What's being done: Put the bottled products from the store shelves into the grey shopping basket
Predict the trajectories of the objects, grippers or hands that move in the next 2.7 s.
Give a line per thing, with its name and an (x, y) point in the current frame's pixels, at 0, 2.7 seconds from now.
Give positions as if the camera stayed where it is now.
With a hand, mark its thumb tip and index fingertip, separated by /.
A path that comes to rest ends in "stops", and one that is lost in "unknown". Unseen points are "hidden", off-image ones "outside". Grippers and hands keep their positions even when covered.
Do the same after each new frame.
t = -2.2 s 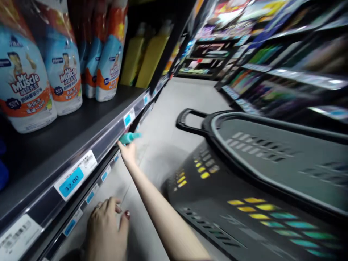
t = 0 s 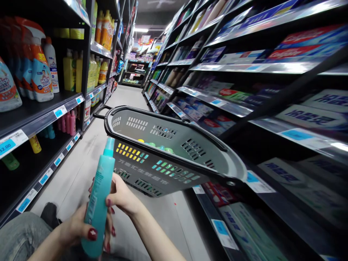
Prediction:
right hand: (103, 202)/(93, 177) (94, 163)/(88, 154)

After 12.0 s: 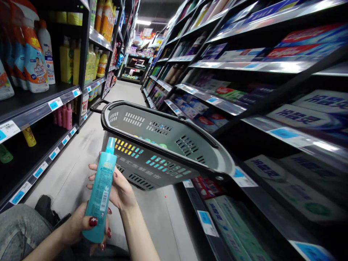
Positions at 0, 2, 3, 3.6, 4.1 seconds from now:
pink spray bottle: hidden hidden (97, 149) (95, 185) (91, 187)
right hand: (113, 175)/(102, 161) (121, 106)/(121, 108) (92, 135)/(95, 131) (103, 161)/(96, 153) (105, 161)/(96, 151)

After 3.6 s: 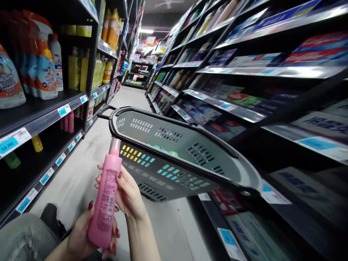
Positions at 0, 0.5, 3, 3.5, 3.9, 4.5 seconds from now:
pink spray bottle: (105, 197) (100, 201) hidden (169, 165) stops
pink spray bottle: hidden hidden (81, 115) (108, 182) (126, 221) (115, 213)
left hand: (93, 199)/(117, 233) (90, 198)/(113, 220) unknown
right hand: (116, 172)/(107, 163) (118, 172)/(108, 160) (75, 119)/(78, 116) (115, 160)/(115, 150) (141, 190)/(134, 176) (125, 194)/(115, 179)

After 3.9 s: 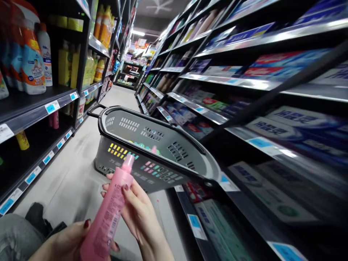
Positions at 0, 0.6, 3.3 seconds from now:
pink spray bottle: (109, 214) (99, 208) hidden
pink spray bottle: (55, 119) (55, 119) (80, 169)
left hand: (91, 219)/(112, 247) (105, 245)/(97, 228) (75, 189)/(90, 207)
right hand: (123, 185)/(117, 173) (109, 189)/(101, 176) (97, 166)/(91, 151)

